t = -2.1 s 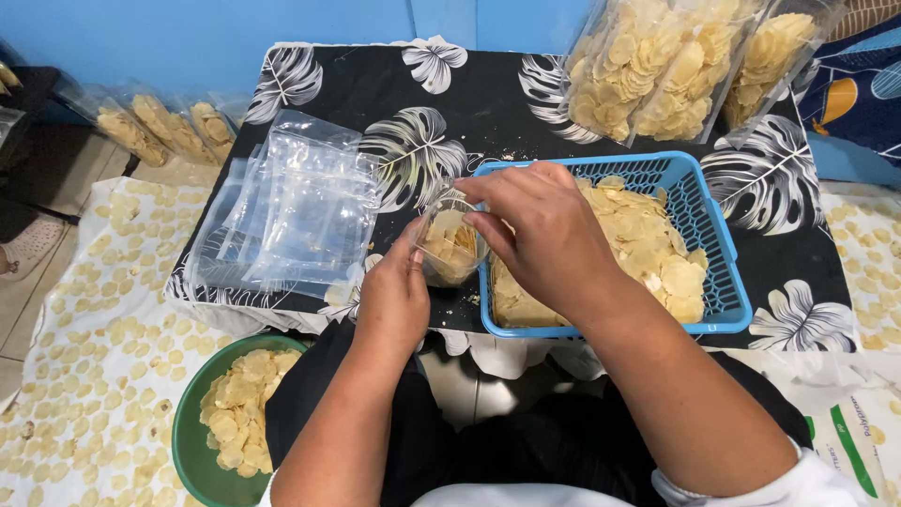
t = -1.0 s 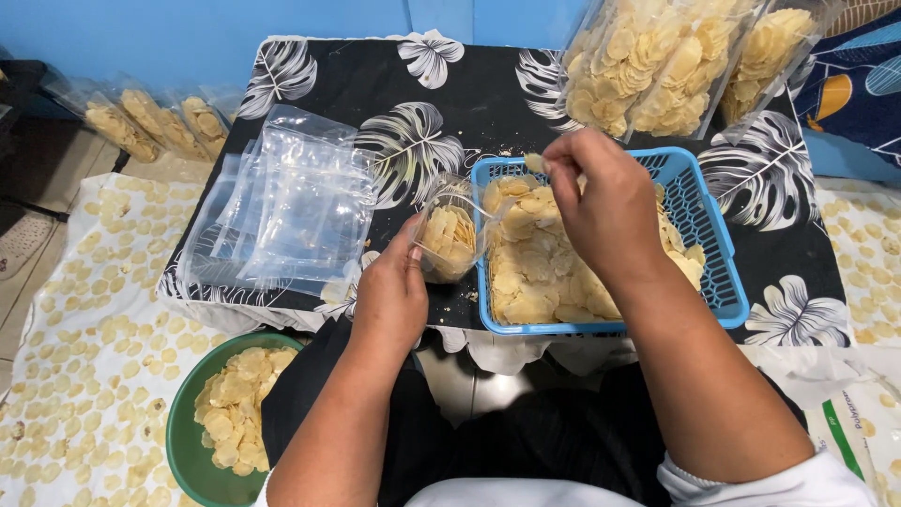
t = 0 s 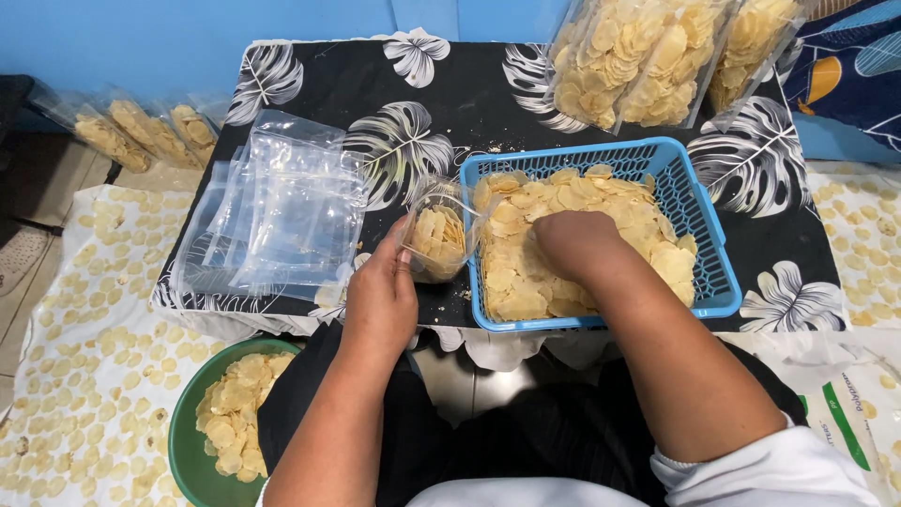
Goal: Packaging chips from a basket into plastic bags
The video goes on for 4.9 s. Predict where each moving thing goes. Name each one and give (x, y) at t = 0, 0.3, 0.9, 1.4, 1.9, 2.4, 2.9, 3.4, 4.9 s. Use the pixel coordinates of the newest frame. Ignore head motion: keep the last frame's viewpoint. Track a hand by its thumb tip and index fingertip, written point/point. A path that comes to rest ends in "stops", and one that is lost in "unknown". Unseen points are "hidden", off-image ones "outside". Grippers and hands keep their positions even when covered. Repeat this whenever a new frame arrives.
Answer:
clear plastic bag of chips: (438, 234) (437, 235) (437, 234) (439, 233) (429, 232) (425, 241) (426, 247) (407, 238) (446, 200)
thin pale chip: hidden hidden (510, 162) (457, 205) hidden hidden hidden hidden hidden
left hand: (405, 254)/(412, 219) (406, 255)/(412, 219) (406, 256)/(410, 219) (401, 260)/(408, 220) (393, 249)/(402, 217) (453, 275)/(413, 199) (466, 298)/(411, 210) (431, 254)/(393, 207) (470, 233)/(427, 184)
right hand: (546, 251)/(544, 245) (531, 293)/(531, 282) (545, 164)/(547, 162) (472, 206)/(473, 190) (480, 242)/(468, 248) (468, 232)/(465, 231) (459, 248)/(444, 243) (478, 229)/(460, 221) (538, 146)/(536, 142)

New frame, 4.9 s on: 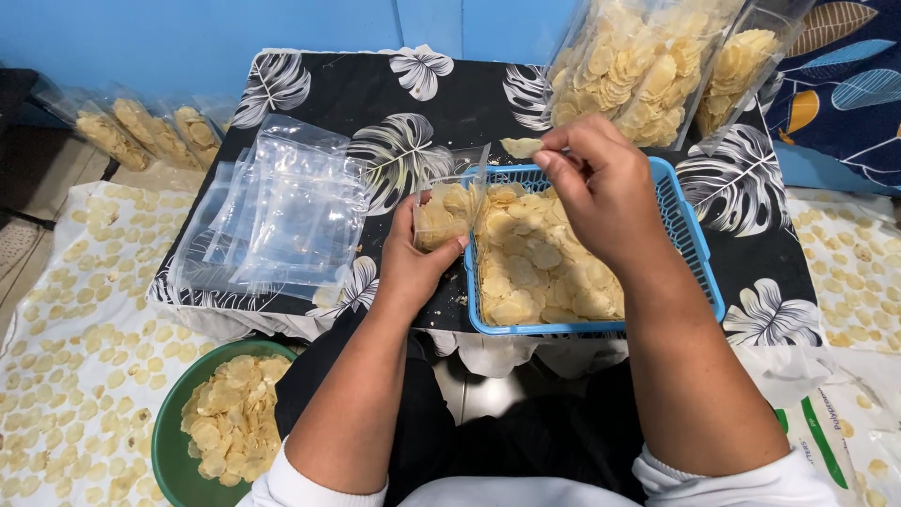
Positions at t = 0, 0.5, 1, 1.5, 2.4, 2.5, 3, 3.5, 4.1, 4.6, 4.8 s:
right hand: (539, 158)/(537, 154) (555, 200)/(548, 195) (549, 226)/(539, 219) (554, 215)/(547, 213) (532, 197)/(526, 189) (540, 227)/(530, 224) (552, 196)/(547, 189) (486, 186)/(466, 174) (524, 234)/(514, 222) (550, 210)/(545, 199) (522, 238)/(513, 234)

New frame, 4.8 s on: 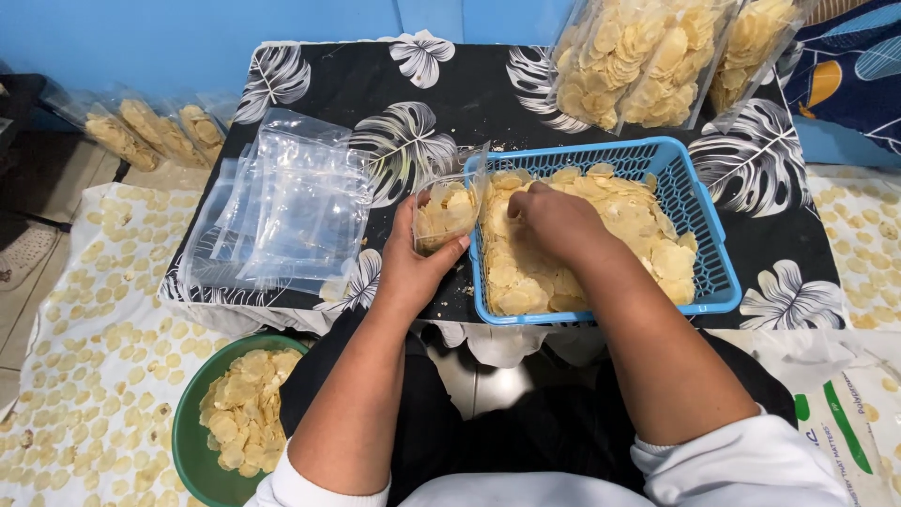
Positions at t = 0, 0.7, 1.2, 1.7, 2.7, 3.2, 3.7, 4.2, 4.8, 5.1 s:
clear plastic bag of chips: (446, 208) (447, 211) (450, 211) (450, 211) (449, 211) (435, 219) (450, 135) (641, 22) (665, 69) (660, 75)
left hand: (471, 240)/(428, 191) (476, 247)/(429, 192) (475, 245)/(429, 193) (475, 247)/(430, 194) (474, 244)/(430, 191) (452, 247)/(420, 179) (442, 219)/(340, 167) (497, 279)/(446, 207) (503, 292)/(461, 210) (503, 291)/(463, 211)
right hand: (528, 225)/(518, 221) (482, 181)/(466, 167) (520, 220)/(506, 210) (536, 207)/(528, 202) (528, 170)/(519, 158) (480, 206)/(485, 218) (499, 110)/(500, 128) outside (726, 44)/(723, 52) (717, 54)/(718, 47)

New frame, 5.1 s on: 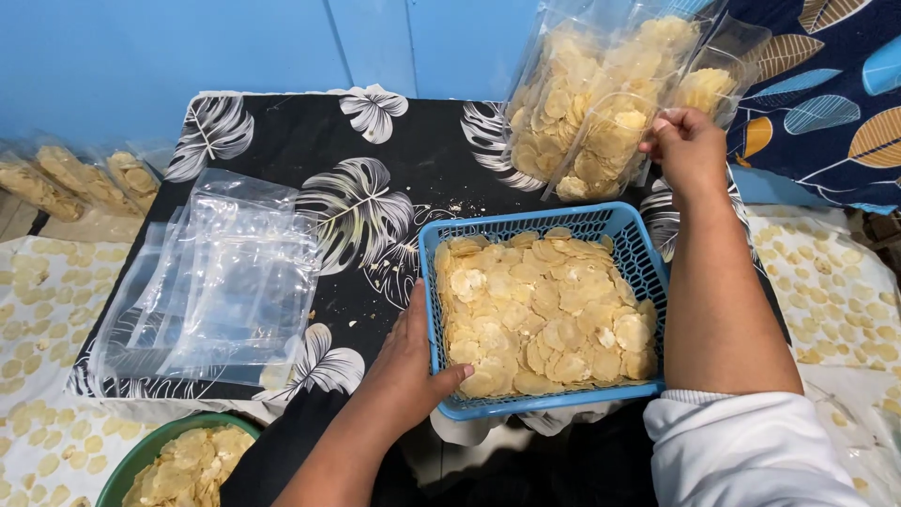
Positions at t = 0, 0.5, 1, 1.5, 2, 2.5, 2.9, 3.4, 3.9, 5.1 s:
empty clear zip bag: (242, 273) (242, 273) (242, 273) (242, 273) (242, 273) (228, 273) (244, 262) (337, 203) (492, 175) (444, 218)
left hand: (462, 375)/(417, 287) (460, 376)/(412, 287) (460, 377)/(413, 285) (461, 375)/(413, 285) (441, 333)/(394, 274) (322, 279)/(228, 261) (317, 275)/(271, 264) (330, 274)/(337, 218) (483, 294)/(474, 233) (418, 262)/(423, 227)
right hand: (659, 123)/(659, 117) (648, 145)/(644, 139) (650, 153)/(644, 149) (651, 156)/(647, 146) (655, 162)/(657, 152) (565, 221)/(557, 212) (564, 224)/(553, 220) (528, 236)/(500, 231) (494, 240)/(485, 232) (439, 326)/(442, 239)

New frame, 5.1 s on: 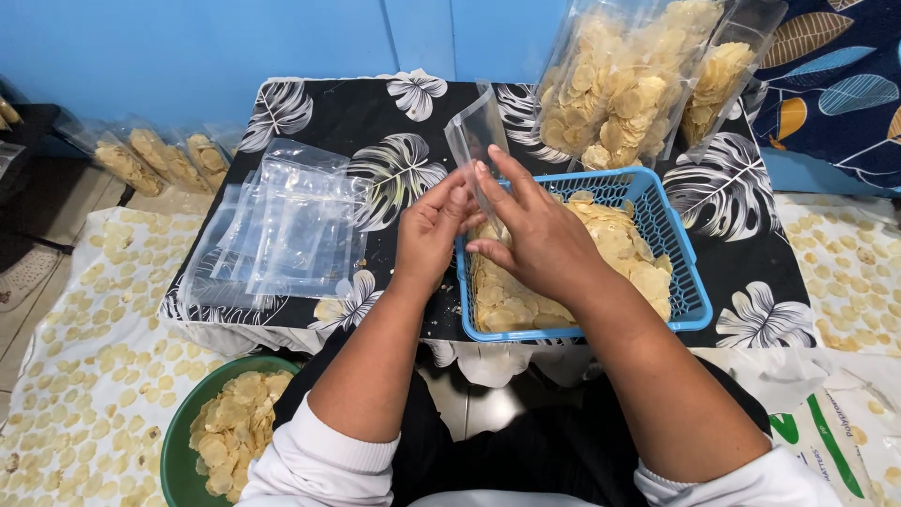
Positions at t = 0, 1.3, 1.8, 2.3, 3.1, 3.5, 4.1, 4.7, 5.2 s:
empty clear zip bag: (481, 152) (446, 166) (446, 163) (457, 195) (441, 192) (475, 141) (420, 209) (423, 220) (456, 235)
left hand: (458, 194)/(463, 168) (477, 218)/(485, 201) (474, 217)/(480, 207) (486, 237)/(471, 247) (503, 235)/(483, 231) (505, 235)/(471, 185) (375, 179)/(387, 148) (417, 194)/(403, 145) (358, 191)/(404, 142)
right hand: (473, 247)/(479, 169) (488, 225)/(479, 181) (478, 251)/(468, 197) (530, 186)/(528, 180) (483, 240)/(478, 195) (474, 236)/(486, 142) (440, 295)/(400, 236) (439, 261)/(406, 193) (452, 265)/(417, 223)

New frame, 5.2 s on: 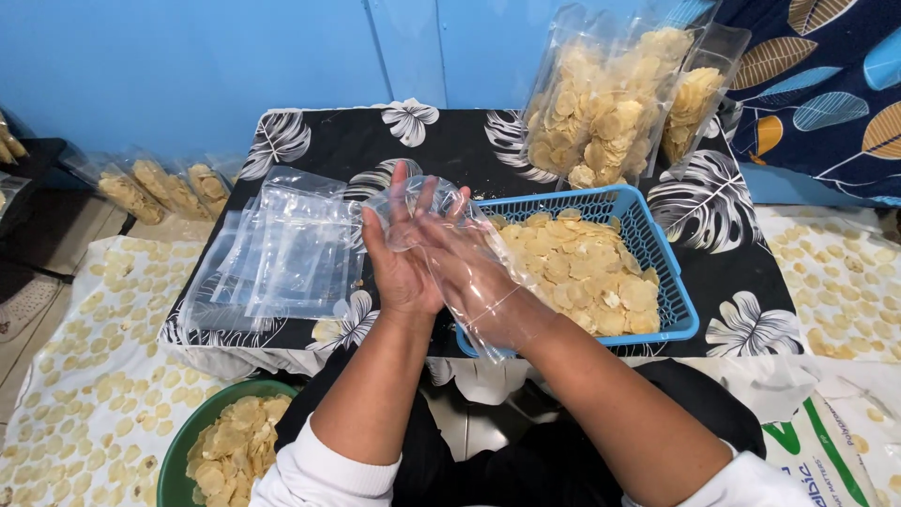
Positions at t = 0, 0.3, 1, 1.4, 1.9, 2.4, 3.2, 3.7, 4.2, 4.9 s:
empty clear zip bag: (448, 253) (447, 249) (470, 222) (383, 217) (433, 251) (473, 233) (475, 235) (486, 235) (476, 232) (475, 233)
left hand: (354, 215)/(397, 167) (357, 218)/(400, 169) (489, 257)/(487, 208) (371, 211)/(382, 204) (338, 208)/(452, 186) (484, 285)/(452, 193) (464, 271)/(458, 201) (478, 283)/(458, 200) (472, 273)/(450, 194) (479, 285)/(450, 198)
right hand: (445, 283)/(411, 244) (443, 278)/(413, 217) (447, 248)/(439, 191) (435, 300)/(415, 284) (530, 207)/(522, 209) (500, 246)/(503, 250) (543, 270)/(533, 256) (527, 216)/(521, 206) (540, 258)/(532, 234) (564, 243)/(563, 227)

